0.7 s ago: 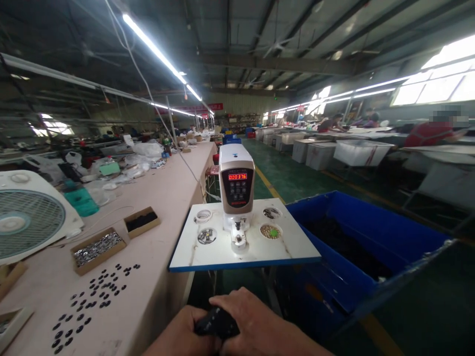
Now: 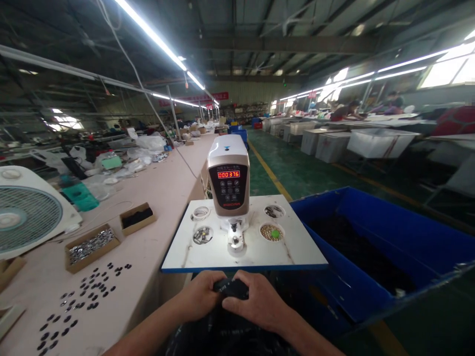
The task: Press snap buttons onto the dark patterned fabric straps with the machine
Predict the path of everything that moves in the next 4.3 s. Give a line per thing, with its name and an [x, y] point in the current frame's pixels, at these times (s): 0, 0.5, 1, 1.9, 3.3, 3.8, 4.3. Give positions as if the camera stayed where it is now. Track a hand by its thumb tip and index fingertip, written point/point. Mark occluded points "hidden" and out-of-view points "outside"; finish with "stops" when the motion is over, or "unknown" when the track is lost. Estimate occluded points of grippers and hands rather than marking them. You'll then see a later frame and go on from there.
dark patterned fabric piece: [230, 321] [232, 303] [234, 300] [234, 279] stops
left hand: [222, 295]/[225, 296] [234, 279]/[234, 281] [235, 264]/[238, 265] [234, 237]/[234, 238] [234, 237]/[229, 242] stops
right hand: [228, 298]/[237, 294] [236, 267]/[243, 278] [237, 258]/[241, 266] [236, 233]/[240, 238] [237, 233]/[242, 237] stops

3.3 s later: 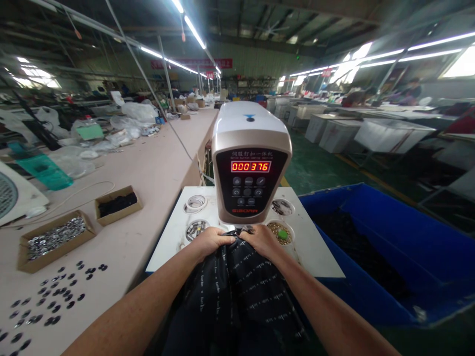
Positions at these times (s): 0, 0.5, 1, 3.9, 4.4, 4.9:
dark patterned fabric piece: [236, 295] [237, 294] [236, 294] [399, 266] hidden hidden
right hand: [239, 233]/[244, 237] [240, 233]/[245, 238] [240, 232]/[246, 236] [246, 338]/[243, 339] unknown

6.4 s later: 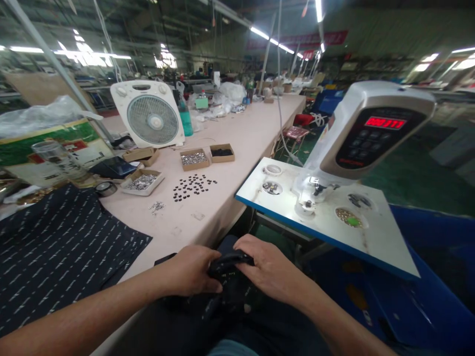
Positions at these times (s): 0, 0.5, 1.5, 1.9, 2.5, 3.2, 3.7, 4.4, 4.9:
dark patterned fabric piece: [226, 292] [237, 294] [232, 300] [233, 299] [234, 296] [244, 259] [238, 270] [229, 286] [243, 314]
small black snap button: hidden hidden hidden hidden hidden hidden [208, 187] [233, 246] [249, 288]
left hand: [217, 288]/[221, 270] [231, 267]/[232, 262] [224, 296]/[220, 288] [223, 291]/[224, 291] [229, 290]/[229, 288] [240, 283]/[234, 286] unknown
right hand: [239, 259]/[240, 265] [243, 260]/[246, 263] [238, 274]/[243, 283] [237, 268]/[238, 275] [236, 266]/[239, 275] [234, 227]/[232, 227] [210, 188]/[209, 190] [232, 245]/[234, 246] [251, 292]/[251, 285]

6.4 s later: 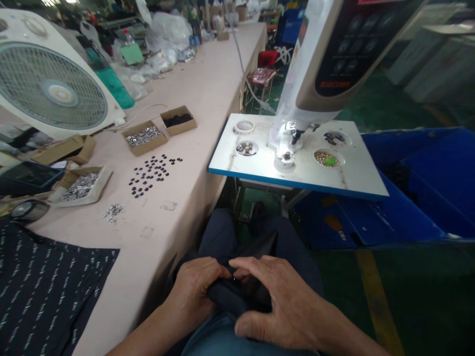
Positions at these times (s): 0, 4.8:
right hand: [236, 322]/[229, 265] [299, 142]/[302, 144]

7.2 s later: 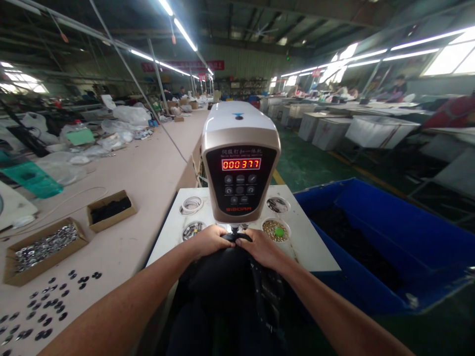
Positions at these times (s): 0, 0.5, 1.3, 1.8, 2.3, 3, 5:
right hand: [239, 240]/[241, 245] [236, 235]/[239, 238] stops

